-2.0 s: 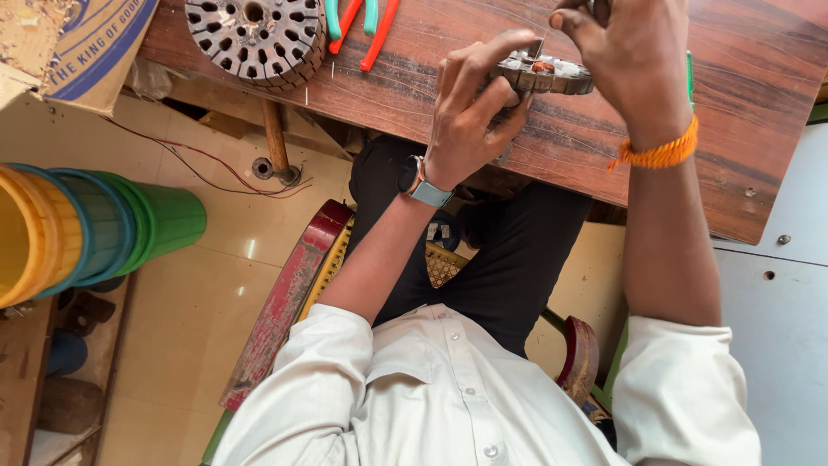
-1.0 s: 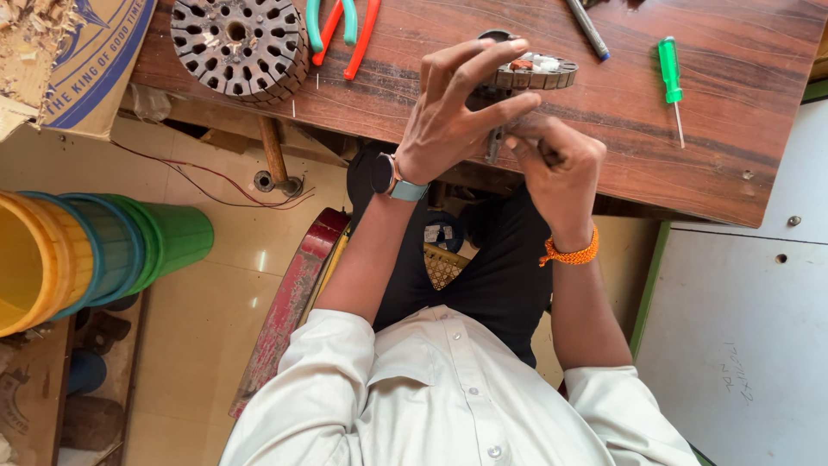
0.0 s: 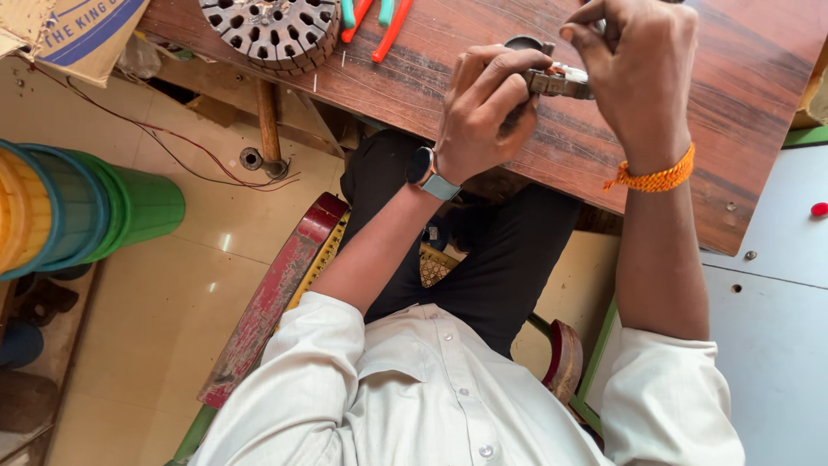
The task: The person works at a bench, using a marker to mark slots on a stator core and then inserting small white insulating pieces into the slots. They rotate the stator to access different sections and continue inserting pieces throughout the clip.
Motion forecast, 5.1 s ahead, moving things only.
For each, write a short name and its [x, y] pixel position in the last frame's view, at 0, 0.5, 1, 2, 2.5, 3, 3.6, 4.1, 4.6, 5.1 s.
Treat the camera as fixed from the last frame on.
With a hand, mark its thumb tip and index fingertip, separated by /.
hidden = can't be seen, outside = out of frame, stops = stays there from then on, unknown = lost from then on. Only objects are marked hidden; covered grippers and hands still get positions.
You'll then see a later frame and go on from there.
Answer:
blue-capped marker pen: [610, 32] [610, 32] [610, 32] [610, 32] [610, 32] [610, 32] [610, 32] [610, 32] [606, 28] [650, 222]
left hand: [532, 99]/[523, 97] [555, 105]/[571, 66] [542, 107]/[560, 66] [536, 115]/[537, 116] [545, 102]/[528, 105] [556, 107]/[545, 93] [537, 109]/[557, 71] [542, 101]/[564, 65] [477, 51]/[472, 12] [570, 224]/[596, 172]
right hand: [578, 25]/[579, 25] [615, 56]/[624, 58] [575, 97]/[584, 98] [536, 156]/[543, 149] [580, 55]/[587, 59] [603, 10]/[600, 12] [597, 95]/[607, 97] [545, 123]/[545, 123] [602, 74]/[626, 53] [721, 218]/[711, 223]

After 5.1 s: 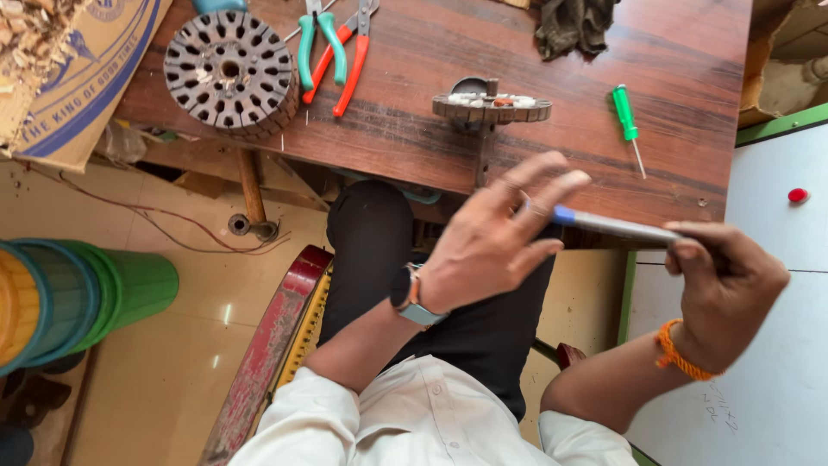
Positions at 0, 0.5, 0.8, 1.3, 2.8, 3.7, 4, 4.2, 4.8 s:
blue-capped marker pen: [618, 228] [641, 266] [673, 293] [769, 268] [594, 8] outside outside [605, 3] [611, 37]
left hand: [549, 244]/[561, 189] [543, 265]/[522, 264] [548, 289]/[539, 279] [473, 156]/[496, 126] [507, 168]/[510, 133] [506, 167]/[508, 128] [500, 162]/[511, 127] [493, 158]/[510, 123] [500, 156]/[507, 119]
right hand: [696, 217]/[690, 224] [611, 232]/[586, 235] [598, 247]/[575, 261] [694, 236]/[682, 218] [554, 181]/[565, 165] [536, 177]/[553, 158] [540, 170]/[554, 161] [534, 174]/[550, 160] [530, 169]/[547, 150]

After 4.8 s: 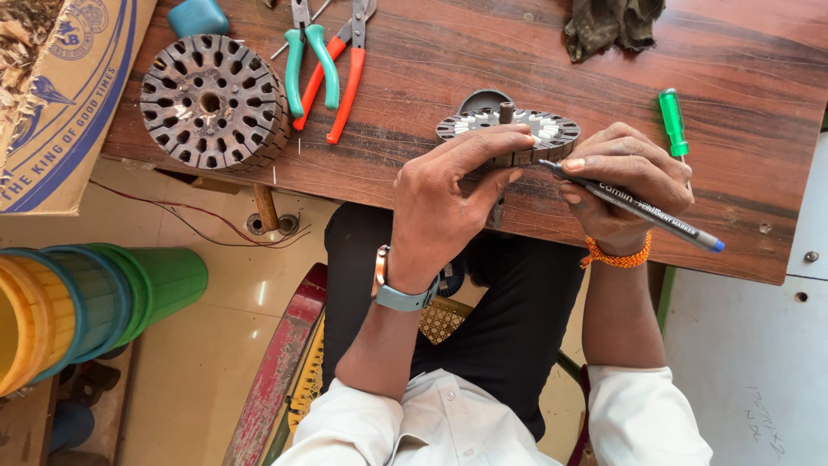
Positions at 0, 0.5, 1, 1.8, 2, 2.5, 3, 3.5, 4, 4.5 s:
blue-capped marker pen: [633, 205] [652, 200] [657, 197] [649, 200] [645, 199] [650, 197] [676, 237] [511, 294] [510, 302] [502, 303]
left hand: [519, 171]/[527, 132] [523, 174]/[527, 131] [520, 172]/[526, 133] [528, 172]/[536, 135] [528, 170]/[537, 134] [527, 171]/[536, 137] [328, 168]/[364, 161] [383, 164]/[384, 133] [399, 176]/[411, 172] [413, 185]/[421, 185]
right hand: [555, 184]/[575, 160] [563, 175]/[579, 157] [556, 176]/[571, 158] [547, 164]/[567, 153] [546, 163]/[567, 152] [555, 175]/[572, 157] [661, 215]/[651, 182] [526, 296]/[522, 259] [505, 290]/[518, 270] [483, 295]/[498, 275]

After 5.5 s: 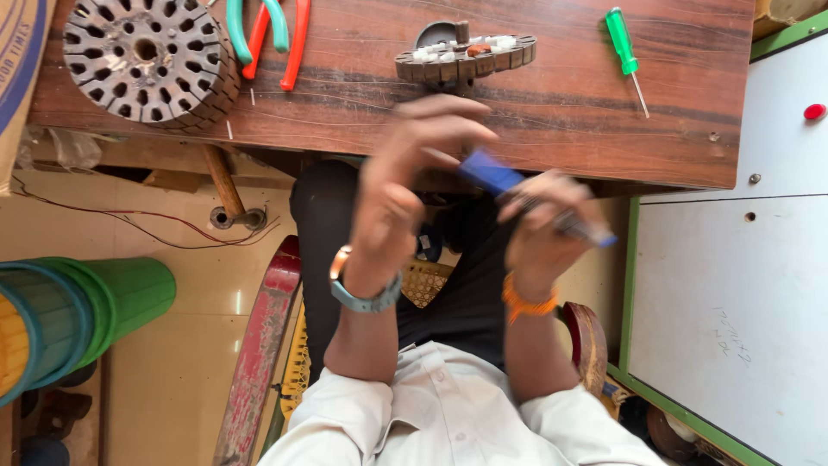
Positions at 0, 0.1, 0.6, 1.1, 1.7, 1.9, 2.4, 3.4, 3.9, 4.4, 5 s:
blue-capped marker pen: [537, 198] [613, 135] [559, 69] stops
left hand: [380, 213]/[460, 138] [265, 175]/[351, 116] [400, 162]/[411, 147] outside outside outside/[593, 448] outside/[513, 435] [351, 115]/[355, 98] [356, 118]/[362, 103] [358, 121]/[366, 111] [363, 125]/[372, 111]
right hand: [548, 205]/[546, 201] [598, 120]/[599, 119] [576, 82]/[572, 36] [562, 82]/[556, 70] [594, 65]/[582, 58] [592, 74]/[581, 67] [567, 77]/[561, 69] [573, 74]/[568, 67] [570, 79]/[565, 71] [568, 92]/[563, 81] [598, 81]/[591, 73]

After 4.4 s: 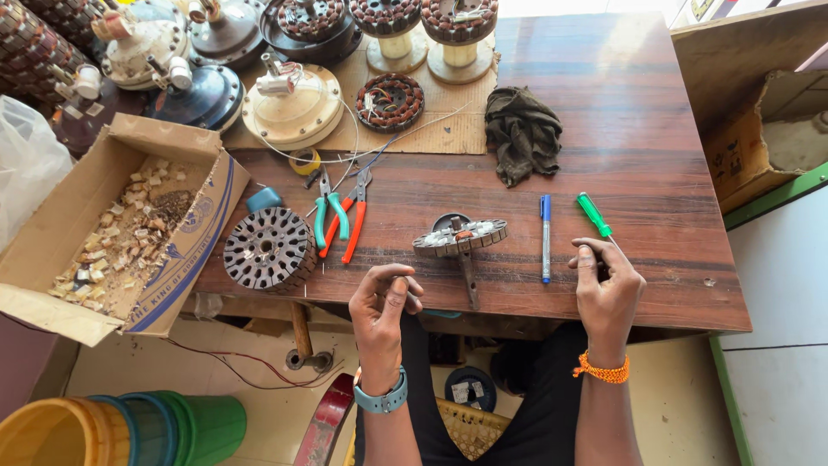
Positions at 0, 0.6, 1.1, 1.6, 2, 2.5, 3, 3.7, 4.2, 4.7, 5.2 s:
slotted stator core on shaft: [461, 238] [461, 238] [461, 238] [461, 238] [461, 238] [470, 233] [482, 231] [487, 228] [491, 223] [484, 227] [479, 227]
left hand: [403, 280]/[411, 272] [405, 283]/[413, 273] [406, 296]/[414, 287] [415, 292]/[423, 283] [424, 278]/[427, 264] [438, 247]/[449, 216] [494, 245]/[500, 211] [481, 262]/[501, 246] [501, 255]/[506, 235] [500, 240]/[487, 241] [500, 235]/[491, 238]
right hand: [585, 247]/[580, 239] [613, 237]/[606, 231] [618, 240]/[610, 234] [612, 244]/[603, 236] [608, 244]/[599, 236] [589, 249]/[581, 242] [603, 245]/[594, 239] [509, 242]/[512, 229] [520, 259]/[522, 257] [531, 251]/[532, 254] [511, 200]/[519, 197]

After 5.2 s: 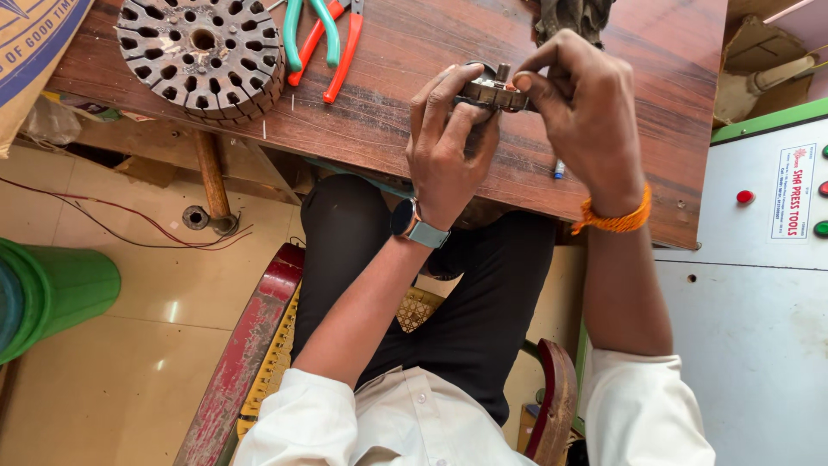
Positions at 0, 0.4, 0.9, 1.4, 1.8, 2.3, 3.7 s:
slotted stator core on shaft: [493, 95] [518, 100] [491, 107] [497, 104] [502, 102] [503, 104] [517, 112]
left hand: [493, 113]/[485, 113] [502, 125]/[505, 80] [488, 129]/[507, 86] [500, 125]/[513, 86] [496, 123]/[513, 85] [485, 144]/[484, 143] [505, 126]/[517, 88]
right hand: [523, 72]/[533, 71] [516, 46]/[526, 43] [525, 98]/[528, 95] [529, 117]/[534, 116] [488, 148]/[493, 146] [497, 182]/[498, 169] [555, 101]/[562, 98]

